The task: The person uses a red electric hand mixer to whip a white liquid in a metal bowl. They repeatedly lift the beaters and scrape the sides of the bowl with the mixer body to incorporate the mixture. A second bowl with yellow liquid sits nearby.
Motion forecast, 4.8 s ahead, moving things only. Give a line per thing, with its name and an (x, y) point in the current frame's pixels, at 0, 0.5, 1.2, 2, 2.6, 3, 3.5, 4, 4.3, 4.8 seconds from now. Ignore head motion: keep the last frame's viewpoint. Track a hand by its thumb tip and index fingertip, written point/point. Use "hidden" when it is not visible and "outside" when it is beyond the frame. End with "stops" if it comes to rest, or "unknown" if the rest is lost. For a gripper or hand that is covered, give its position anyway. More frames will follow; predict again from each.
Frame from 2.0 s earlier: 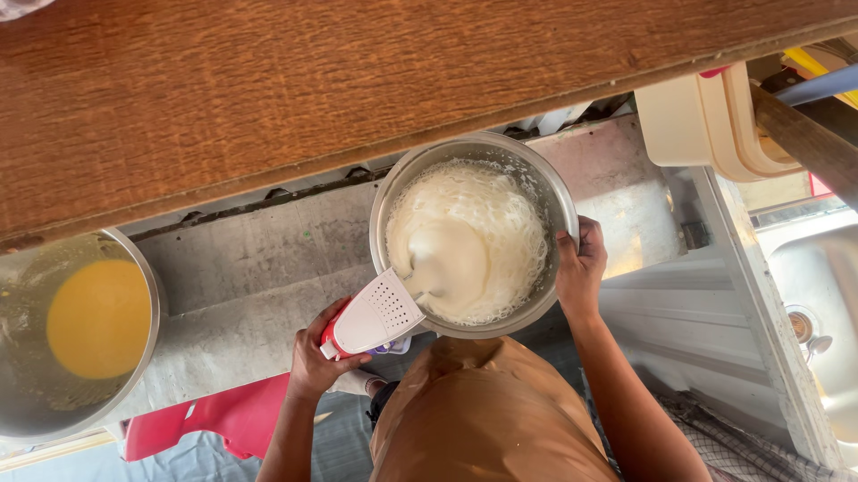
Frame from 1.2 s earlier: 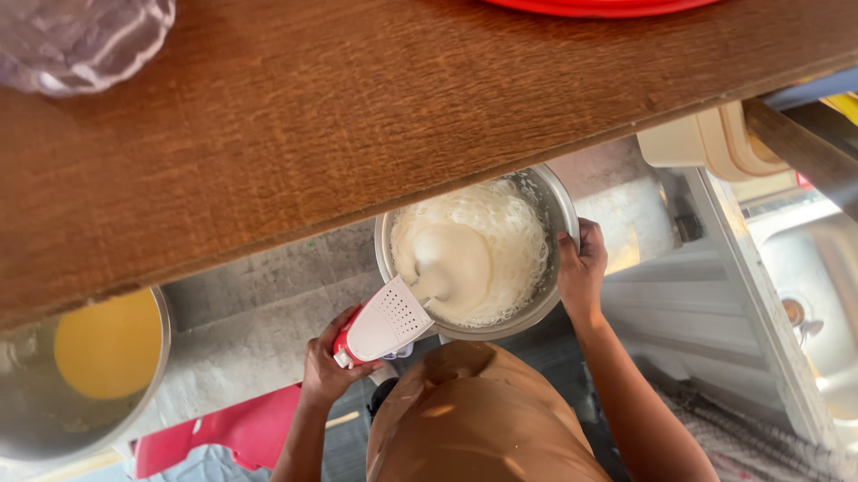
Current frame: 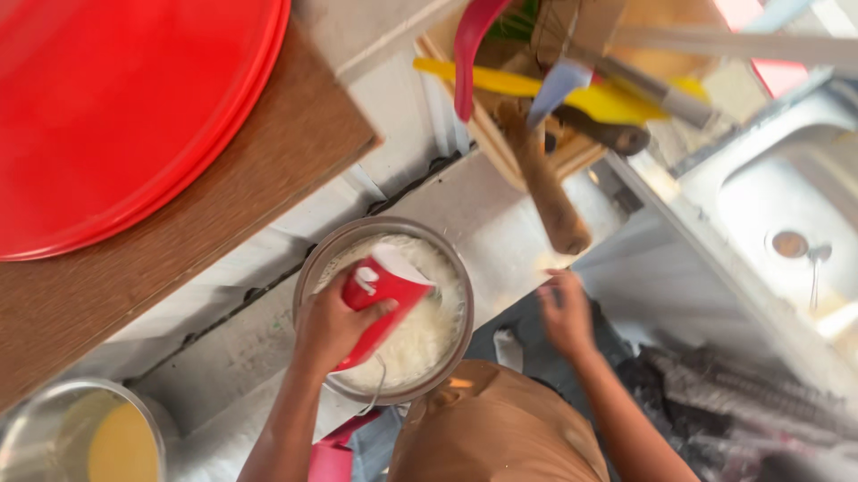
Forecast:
red and white electric hand mixer: (379, 301) (352, 380) (360, 348) (339, 334) (330, 323) (378, 291) (370, 343) (325, 327) (390, 320) (336, 342)
metal bowl of white whipped mixture: (383, 309) (383, 309) (383, 309) (383, 309) (383, 309) (383, 309) (383, 309) (383, 309) (379, 305) (403, 284)
left hand: (394, 304)/(362, 262) (363, 369)/(319, 346) (389, 350)/(349, 309) (382, 349)/(340, 303) (371, 332)/(326, 288) (418, 306)/(378, 257) (409, 349)/(371, 303) (366, 326)/(320, 293) (430, 323)/(383, 287) (368, 358)/(320, 310)
right hand: (541, 286)/(548, 271) (599, 240)/(606, 219) (497, 262)/(501, 222) (497, 264)/(504, 224) (497, 265)/(502, 224) (496, 264)/(501, 223) (495, 264)/(500, 223) (498, 259)/(502, 223) (460, 235)/(455, 243) (470, 204)/(480, 220)

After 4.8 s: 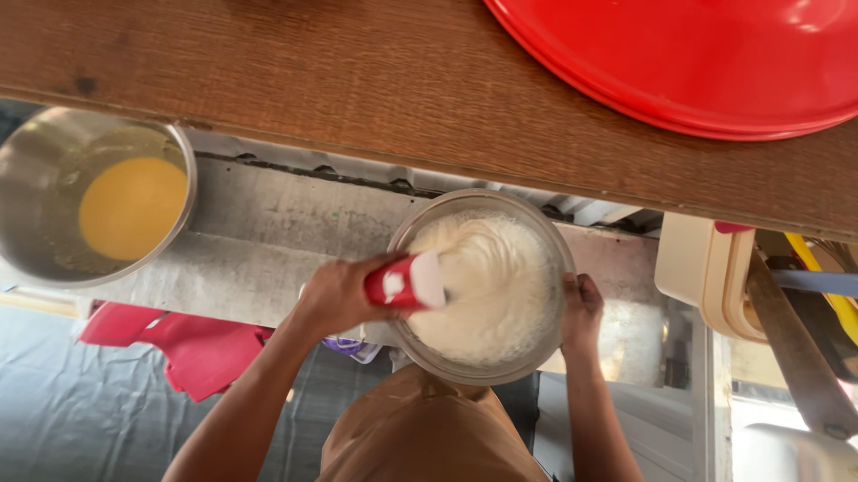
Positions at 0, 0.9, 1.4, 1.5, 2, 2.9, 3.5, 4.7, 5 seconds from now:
red and white electric hand mixer: (395, 284) (380, 321) stops
metal bowl of white whipped mixture: (480, 287) (488, 290) (488, 295) stops
left hand: (410, 319)/(402, 249) (362, 359)/(367, 296) (357, 361)/(365, 294) (356, 361)/(365, 294) (352, 363)/(360, 295) (356, 365)/(364, 296) stops
right hand: (567, 270)/(563, 289) (600, 304)/(592, 318) (599, 313)/(591, 329) (598, 313)/(592, 332) (598, 314)/(591, 333) stops

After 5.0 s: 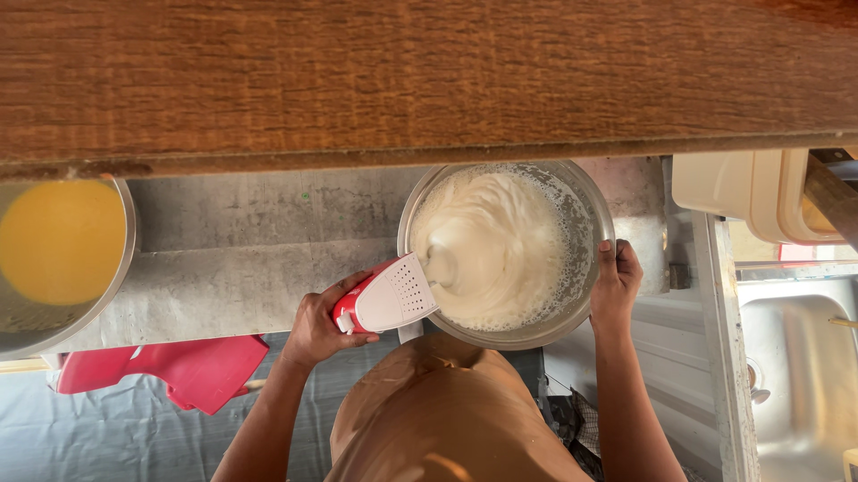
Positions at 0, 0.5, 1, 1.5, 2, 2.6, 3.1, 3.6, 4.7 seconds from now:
red and white electric hand mixer: (385, 297) (385, 297) (384, 297) (385, 298) (449, 294) (433, 282) (442, 220) (494, 238) (445, 273)
metal bowl of white whipped mixture: (505, 249) (505, 249) (505, 248) (507, 246) (478, 256) (486, 252) (482, 249) stops
left hand: (380, 345)/(366, 272) (381, 346)/(366, 271) (379, 345)/(366, 272) (383, 339)/(369, 269) (468, 343)/(463, 264) (471, 303)/(430, 242) (492, 237)/(437, 186) (540, 246)/(490, 195) (495, 294)/(441, 242)
right hand: (607, 241)/(598, 258) (607, 241)/(598, 256) (607, 240)/(600, 256) (603, 237)/(594, 254) (534, 265)/(520, 265) (541, 284)/(536, 294) (526, 250)/(519, 251) (526, 249)/(519, 251) (539, 232)/(528, 242)

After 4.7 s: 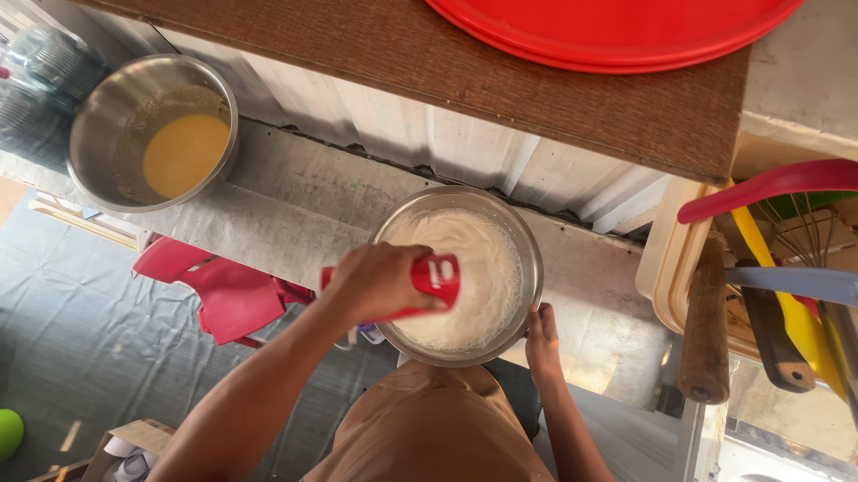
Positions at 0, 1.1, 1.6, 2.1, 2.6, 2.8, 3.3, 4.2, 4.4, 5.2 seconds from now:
red and white electric hand mixer: (413, 283) (483, 242) (391, 270) (376, 279) (364, 281) stops
metal bowl of white whipped mixture: (454, 276) (457, 276) (492, 267) (483, 272) (477, 273) (475, 272) (473, 271) (467, 269) stops
left hand: (445, 316)/(425, 258) (505, 279)/(491, 221) (382, 298)/(387, 243) (355, 311)/(368, 253) (344, 314)/(358, 256) stops
right hand: (532, 298)/(522, 305) (562, 276)/(549, 285) (610, 285)/(595, 295) (609, 309)/(594, 316) (602, 315)/(589, 322) (601, 315)/(588, 322) (602, 312)/(589, 320) (592, 320)/(578, 326) stops

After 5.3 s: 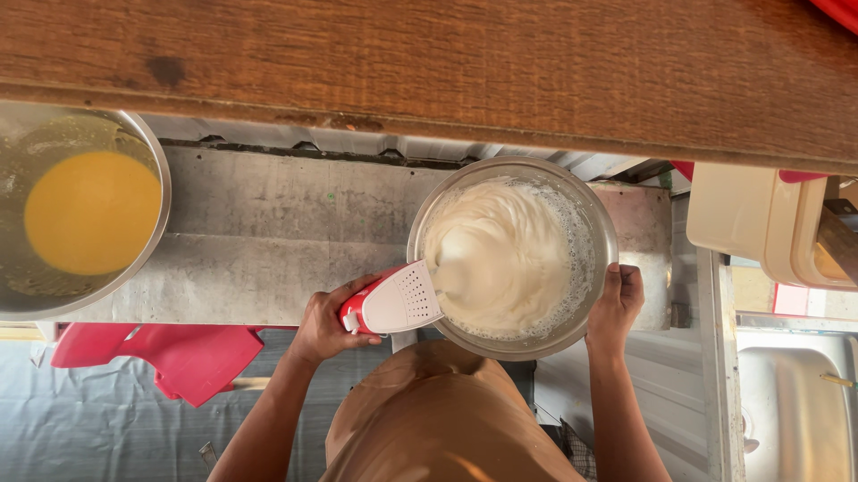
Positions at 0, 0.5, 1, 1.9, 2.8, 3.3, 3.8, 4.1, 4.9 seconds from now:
red and white electric hand mixer: (391, 300) (389, 305) (389, 306) (391, 301) (391, 296) (392, 296) (391, 296) (391, 296) (469, 280)
left hand: (384, 347)/(374, 276) (384, 352)/(372, 280) (384, 354)/(371, 282) (390, 348)/(370, 279) (389, 342)/(369, 275) (389, 343)/(369, 275) (389, 343)/(370, 273) (392, 336)/(371, 270) (491, 308)/(458, 249)
right hand: (616, 265)/(604, 273) (615, 265)/(604, 273) (616, 265)/(606, 274) (614, 263)/(605, 271) (613, 260)/(603, 269) (613, 258)/(603, 267) (613, 258)/(603, 266) (611, 255)/(602, 265) outside

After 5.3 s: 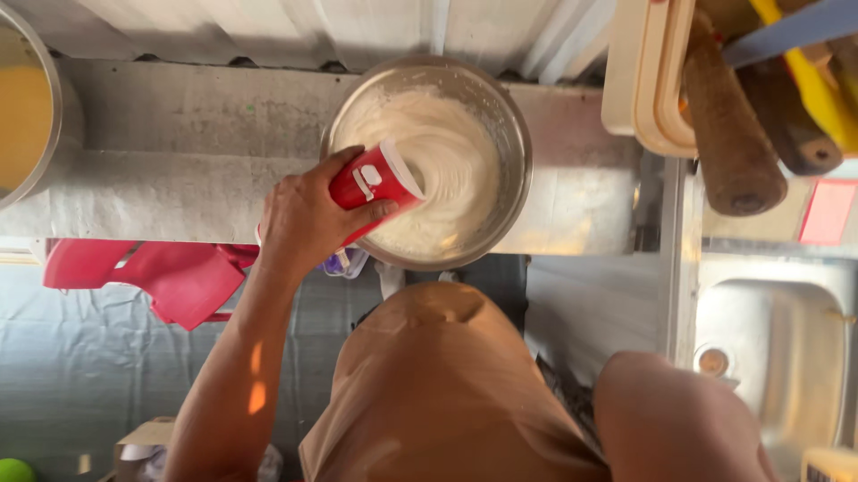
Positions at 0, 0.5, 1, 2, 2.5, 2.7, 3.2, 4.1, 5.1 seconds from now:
red and white electric hand mixer: (365, 187) (369, 194) (365, 192) (342, 167) (378, 196) (323, 164) (360, 195) (367, 181) (344, 198)
metal bowl of white whipped mixture: (428, 163) (428, 163) (428, 163) (434, 165) (415, 176) (408, 177) (411, 177) (454, 187) (481, 175)
left hand: (395, 209)/(357, 150) (400, 202)/(361, 146) (396, 199)/(354, 149) (380, 171)/(333, 120) (400, 211)/(385, 144) (344, 179)/(324, 117) (380, 223)/(377, 151) (395, 201)/(375, 137) (336, 236)/(330, 168)
right hand: (670, 417)/(577, 372) outside/(578, 480) (619, 438)/(547, 389) (528, 163)/(525, 157) (508, 192)/(502, 209) (497, 208)/(495, 200) (513, 205)/(504, 202) (548, 204)/(539, 198) (589, 174)/(581, 169)

